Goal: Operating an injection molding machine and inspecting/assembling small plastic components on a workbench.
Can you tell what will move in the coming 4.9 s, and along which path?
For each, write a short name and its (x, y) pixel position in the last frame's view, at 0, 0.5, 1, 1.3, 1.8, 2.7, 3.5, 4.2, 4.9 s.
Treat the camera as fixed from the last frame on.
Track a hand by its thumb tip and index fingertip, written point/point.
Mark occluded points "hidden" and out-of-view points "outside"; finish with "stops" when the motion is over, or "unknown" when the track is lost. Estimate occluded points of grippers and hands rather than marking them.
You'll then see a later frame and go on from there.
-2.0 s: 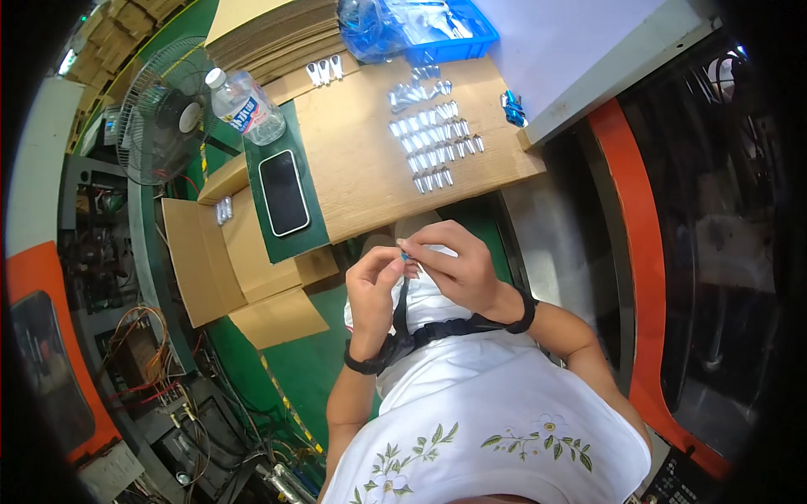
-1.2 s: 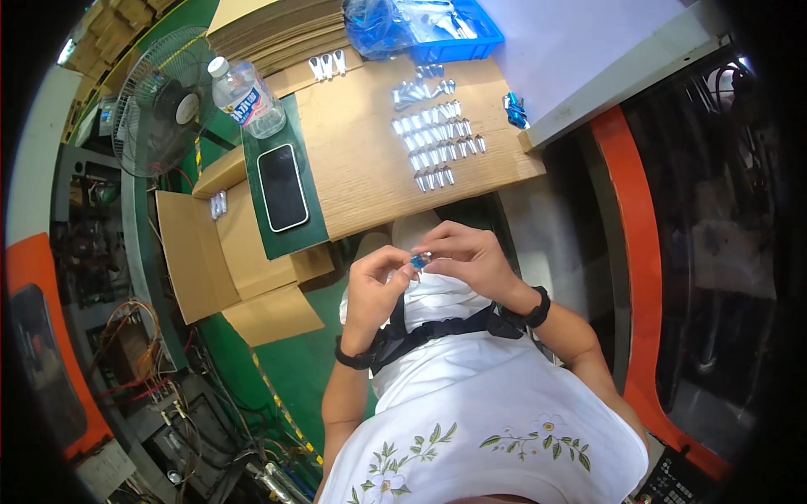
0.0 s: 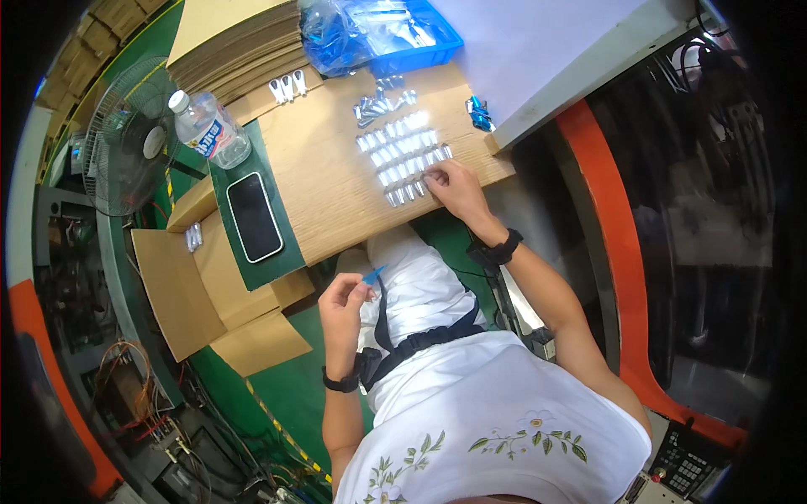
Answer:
small silver plastic part: hidden hidden (459, 92) (412, 167) (384, 276) (387, 283) (389, 275) (384, 279) (395, 282)
blue protective film: (373, 275) (368, 277) (361, 280) (373, 266) hidden hidden hidden hidden (392, 285)
left hand: (364, 284)/(367, 283) (359, 284)/(364, 284) (353, 287)/(357, 287) (366, 273)/(369, 273) (377, 282)/(383, 281) (378, 289)/(387, 283) (380, 281)/(388, 279) (375, 285)/(385, 279) (386, 290)/(389, 286)
right hand: (428, 180)/(430, 169) (467, 104)/(466, 104) (459, 97)/(463, 98) (424, 177)/(416, 165) (403, 275)/(384, 273) (409, 274)/(388, 276) (409, 269)/(391, 264) (401, 275)/(385, 271) (405, 291)/(389, 276)

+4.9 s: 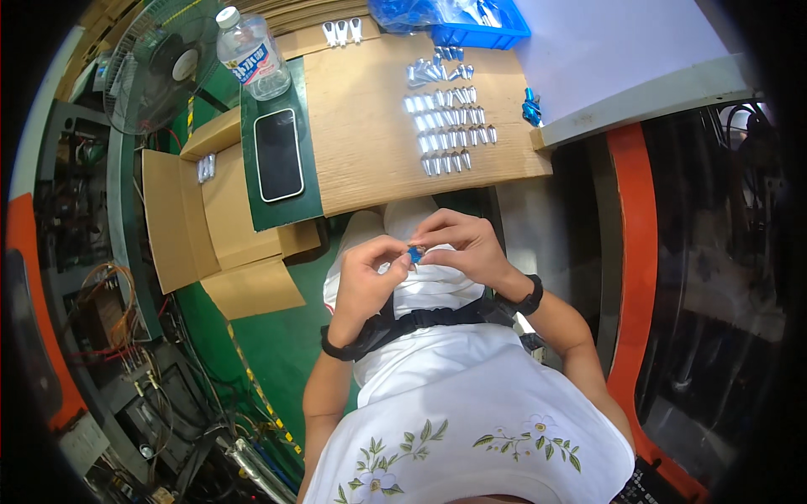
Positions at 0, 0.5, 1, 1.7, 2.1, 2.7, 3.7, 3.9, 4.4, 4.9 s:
small silver plastic part: (417, 252) (443, 228) (484, 164) (476, 159) stops
blue protective film: (412, 255) (419, 247) (406, 246) (400, 244) (406, 238) (408, 240) (416, 253) (417, 258) (415, 244) hidden
left hand: (405, 258)/(409, 254) (406, 254)/(411, 255) (397, 253)/(401, 253) (391, 248)/(395, 248) (397, 246)/(395, 243) (403, 245)/(402, 245) (410, 256)/(410, 257) (414, 260)/(419, 259) (407, 243)/(414, 243) (387, 220)/(406, 217)
right hand: (426, 264)/(414, 244) (458, 232)/(438, 217) (487, 159)/(488, 149) (477, 154)/(481, 149) (458, 202)/(455, 191) (419, 245)/(419, 234) (427, 255)/(424, 236) (424, 263)/(419, 254) (420, 259)/(415, 243) (460, 120)/(457, 112)

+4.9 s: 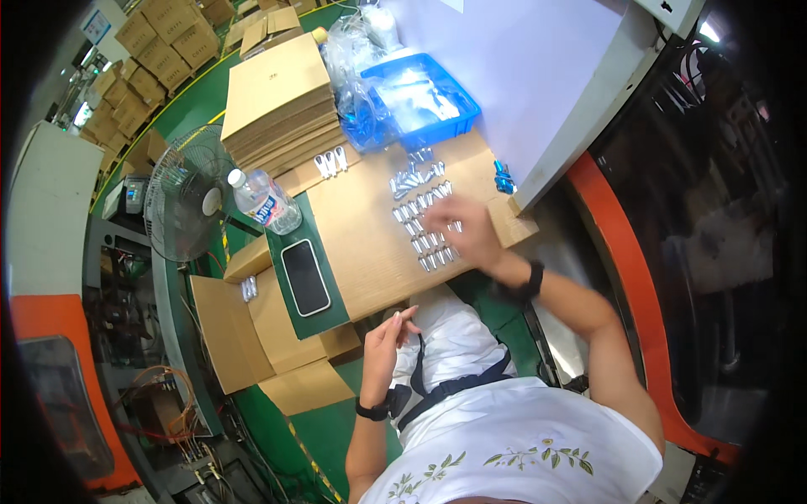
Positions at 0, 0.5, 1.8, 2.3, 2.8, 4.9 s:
left hand: (397, 316)/(414, 309) (354, 349)/(369, 342) unknown
right hand: (431, 224)/(426, 218) (372, 92)/(385, 94) unknown

